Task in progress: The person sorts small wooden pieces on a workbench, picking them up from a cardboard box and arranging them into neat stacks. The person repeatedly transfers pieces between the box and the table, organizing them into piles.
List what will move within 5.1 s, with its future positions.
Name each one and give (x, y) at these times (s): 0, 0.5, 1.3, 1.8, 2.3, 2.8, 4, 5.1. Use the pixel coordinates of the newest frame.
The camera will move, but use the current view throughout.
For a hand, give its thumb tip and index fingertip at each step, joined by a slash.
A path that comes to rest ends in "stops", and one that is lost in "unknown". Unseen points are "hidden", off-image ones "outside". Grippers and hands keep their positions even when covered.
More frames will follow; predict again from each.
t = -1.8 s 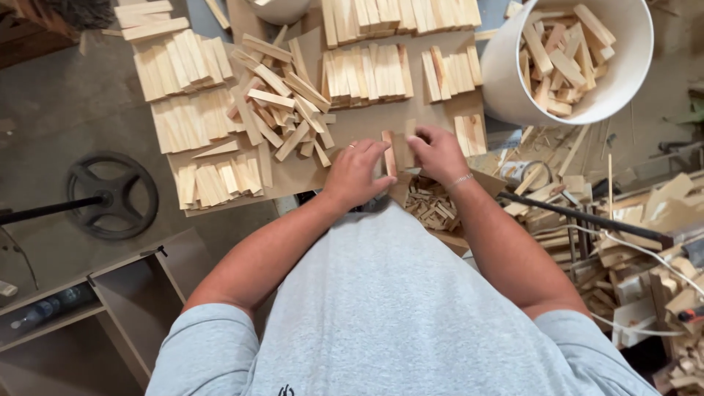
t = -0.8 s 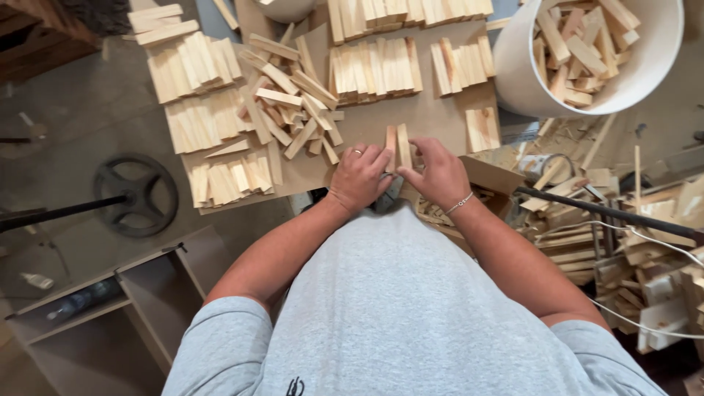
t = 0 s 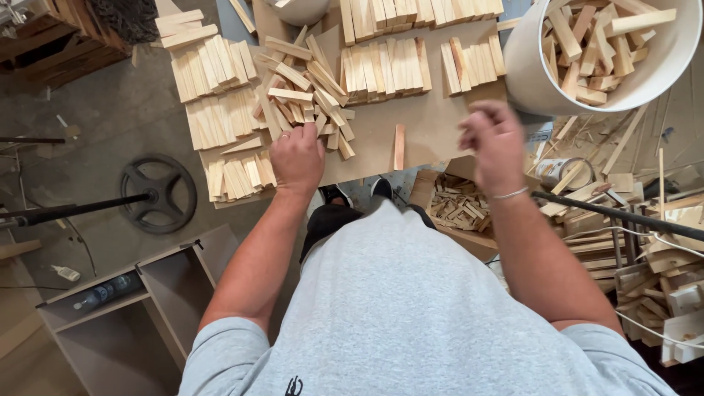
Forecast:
reddish wooden wedge: (399, 146) (399, 146) (401, 141) (400, 140) (399, 139) (383, 147) (383, 153) (383, 153)
pale wooden wedge: (319, 124) (372, 155) (410, 140) (409, 144) (407, 141) (406, 141) (197, 73) (195, 73)
left hand: (318, 144)/(312, 139) (376, 154)/(370, 149) (409, 172)/(407, 160) (411, 170)/(406, 160) (412, 171)/(407, 161) (395, 180)/(393, 165) (184, 70)/(183, 72) (201, 97)/(186, 71)
right hand: (473, 117)/(479, 106) (389, 171)/(386, 164) (413, 154)/(417, 156) (415, 156)/(418, 156) (417, 157)/(418, 156) (400, 165)/(418, 151) (321, 177)/(330, 164) (333, 193)/(340, 186)

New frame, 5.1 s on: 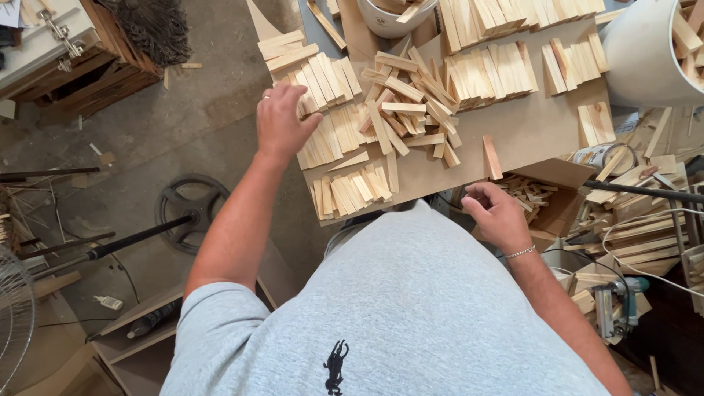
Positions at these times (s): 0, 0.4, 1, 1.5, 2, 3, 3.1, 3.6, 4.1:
pale wooden wedge: hidden hidden hidden hidden (436, 118) (517, 148) (511, 149) (518, 150) (533, 147)
left hand: (320, 116)/(306, 91) (320, 115)/(312, 87) (321, 112)/(319, 88) (325, 115)/(318, 87) (379, 130)/(373, 121) (484, 197)/(483, 176) (492, 198)/(494, 176) (519, 189)/(535, 161) (530, 177)/(528, 160)
right hand: (466, 200)/(466, 192) (463, 199)/(464, 189) (461, 203)/(461, 195) (454, 179)/(462, 170) (440, 133)/(448, 130) (512, 154)/(516, 164) (512, 154)/(513, 159) (526, 160)/(529, 149) (548, 164)/(551, 163)

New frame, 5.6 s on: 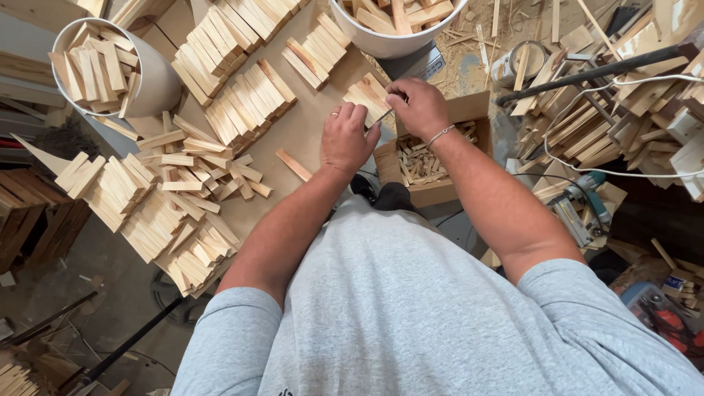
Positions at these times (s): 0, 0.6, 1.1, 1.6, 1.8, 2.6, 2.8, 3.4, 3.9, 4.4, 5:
pale wooden wedge: hidden hidden hidden hidden (178, 185) (354, 130) (354, 128) (347, 118) (344, 124) stops
pale wooden wedge: hidden hidden hidden hidden hidden hidden hidden hidden hidden (155, 197) (112, 210)
pale wooden wedge: hidden hidden hidden hidden hidden hidden hidden hidden hidden (165, 176) (151, 180)
left hand: (378, 125)/(364, 120) (379, 125)/(366, 119) (323, 189)/(314, 190) (176, 207)/(179, 191) (170, 199)/(177, 194) (341, 145)/(334, 125) (364, 160)/(355, 133) (365, 140)/(348, 118) (336, 168)/(330, 155) (177, 203)/(174, 203) (127, 215)/(117, 214)
right hand: (387, 96)/(387, 92) (387, 92)/(385, 87) (419, 110)/(422, 113) (347, 160)/(344, 159) (331, 172)/(329, 169) (356, 150)/(358, 148) (367, 151)/(369, 139) (376, 156)/(374, 150) (370, 155)/(368, 154) (310, 191)/(314, 193) (175, 194)/(177, 186)

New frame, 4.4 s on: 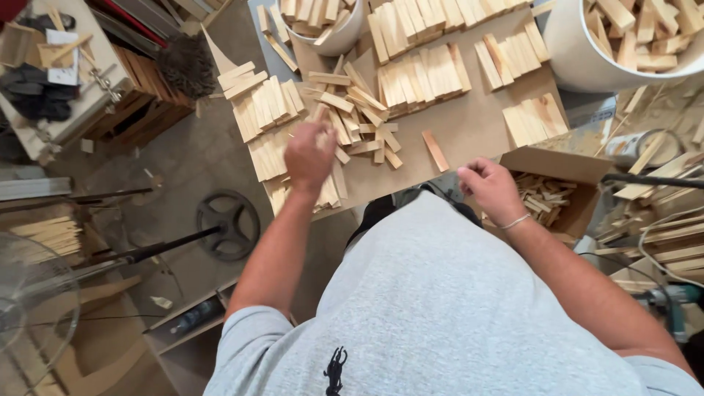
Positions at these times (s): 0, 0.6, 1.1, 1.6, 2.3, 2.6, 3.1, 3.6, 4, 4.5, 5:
pale wooden wedge: (319, 118) (285, 112) (272, 139) (308, 163) (335, 158) (325, 160) (325, 160) (326, 158) (344, 156) (412, 169) (445, 148)
pale wooden wedge: (337, 102) (319, 101) (304, 105) (463, 148) (487, 128) (492, 129) (492, 135) (495, 132) (500, 129) stops
left hand: (333, 130)/(330, 130) (293, 122)/(285, 117) (266, 155)/(258, 141) (296, 161)/(295, 153) (325, 154)/(324, 144) (315, 154)/(315, 146) (314, 154)/(313, 146) (314, 153)/(314, 145) (340, 162)/(349, 157) (399, 174)/(401, 167) (429, 181)/(436, 145)
right hand: (460, 170)/(460, 174) (331, 123)/(335, 117) (314, 124)/(319, 115) (467, 157)/(474, 154) (485, 144)/(495, 146) (486, 145)/(501, 144) (466, 160)/(479, 144) (475, 155)/(487, 140) (426, 164)/(435, 149) (427, 185)/(434, 171) (451, 167)/(455, 154)

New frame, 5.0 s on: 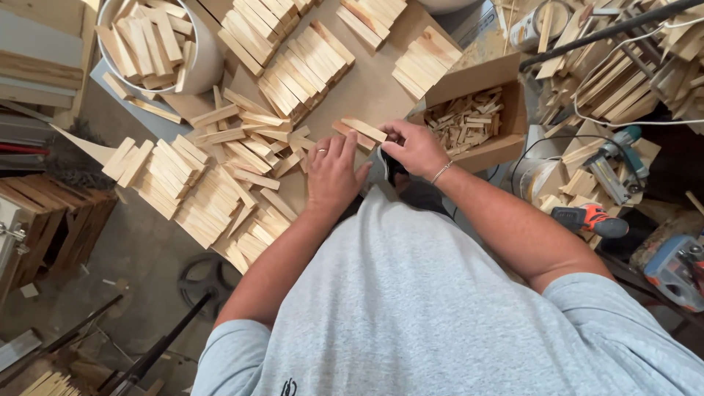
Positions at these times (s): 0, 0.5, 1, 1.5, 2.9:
reddish wooden wedge: (352, 134) (352, 130) (353, 130) (347, 134) (335, 152)
left hand: (367, 168)/(354, 133) (379, 152)/(367, 134) (381, 148)/(367, 136) (376, 151)/(363, 143) (253, 148)/(256, 118)

